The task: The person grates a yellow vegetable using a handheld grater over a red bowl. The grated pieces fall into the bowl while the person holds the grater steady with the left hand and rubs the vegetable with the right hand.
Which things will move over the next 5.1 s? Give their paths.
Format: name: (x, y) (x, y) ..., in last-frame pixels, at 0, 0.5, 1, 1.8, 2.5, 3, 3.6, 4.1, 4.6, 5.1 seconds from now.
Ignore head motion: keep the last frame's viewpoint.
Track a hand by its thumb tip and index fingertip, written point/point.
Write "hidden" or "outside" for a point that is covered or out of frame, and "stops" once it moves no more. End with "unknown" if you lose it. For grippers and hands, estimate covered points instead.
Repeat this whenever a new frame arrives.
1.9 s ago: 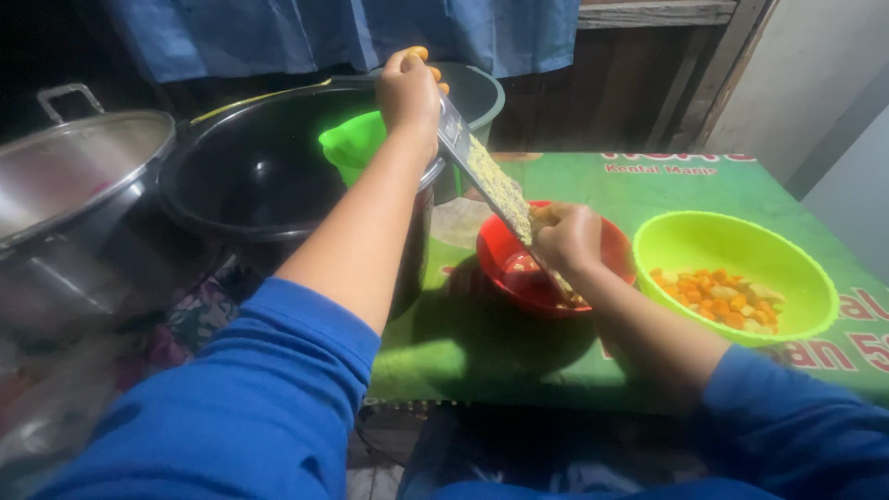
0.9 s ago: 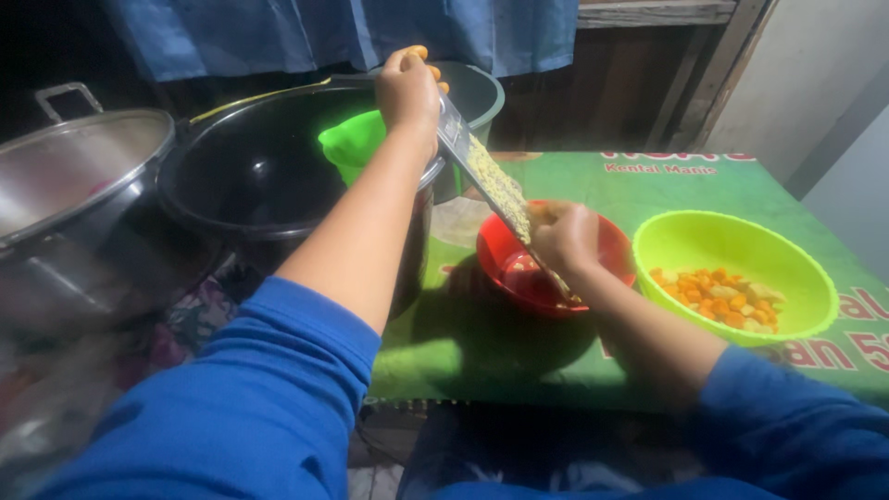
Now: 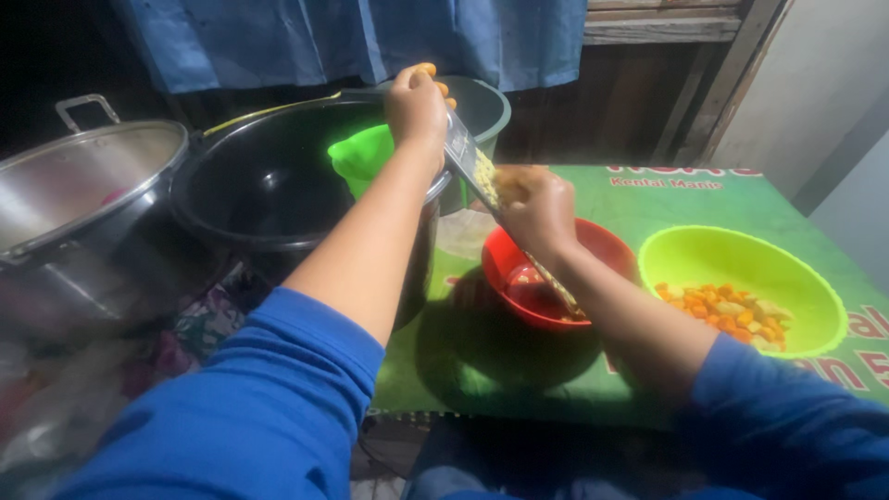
yellow vegetable piece: (506, 183) (543, 222) (537, 218) (503, 177) (546, 222) (511, 190) (536, 218) (522, 202) (529, 204) (520, 196)
right hand: (509, 193)/(500, 177) (541, 226)/(534, 215) (533, 217)/(526, 214) (512, 194)/(501, 177) (535, 226)/(532, 223) (513, 201)/(509, 192) (534, 222)/(528, 214) (525, 215)/(518, 202) (527, 215)/(522, 204) (518, 208)/(511, 191)

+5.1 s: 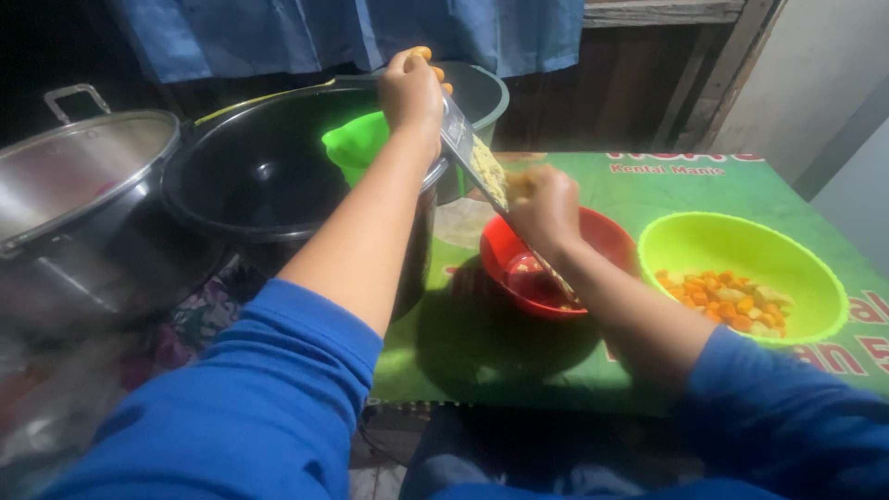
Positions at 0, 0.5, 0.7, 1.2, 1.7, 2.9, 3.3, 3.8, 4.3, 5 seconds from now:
yellow vegetable piece: (517, 183) (510, 178) (539, 207) (501, 164) (511, 173) (511, 178) (508, 168) (512, 176) (506, 169) (516, 185)
right hand: (515, 196)/(508, 179) (505, 191)/(507, 176) (541, 221)/(528, 205) (495, 175)/(495, 164) (509, 192)/(507, 183) (509, 193)/(509, 186) (507, 184)/(507, 182) (514, 191)/(510, 186) (510, 184)/(506, 180) (512, 190)/(510, 187)

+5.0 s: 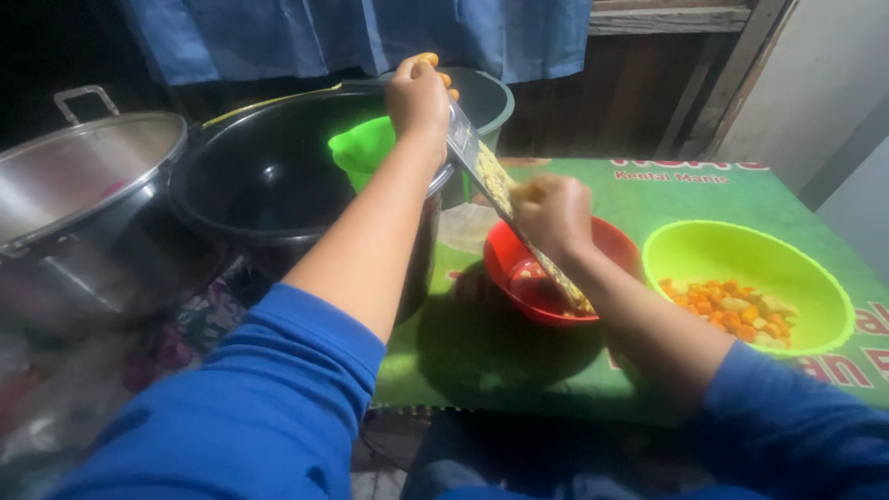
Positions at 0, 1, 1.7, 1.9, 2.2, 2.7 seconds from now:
yellow vegetable piece: (522, 193) (550, 221) (511, 181) (546, 217) stops
right hand: (518, 198)/(516, 195) (545, 230)/(539, 228) (514, 193)/(510, 184) (539, 222)/(536, 221) (549, 233)/(543, 223) (541, 221)/(535, 218)

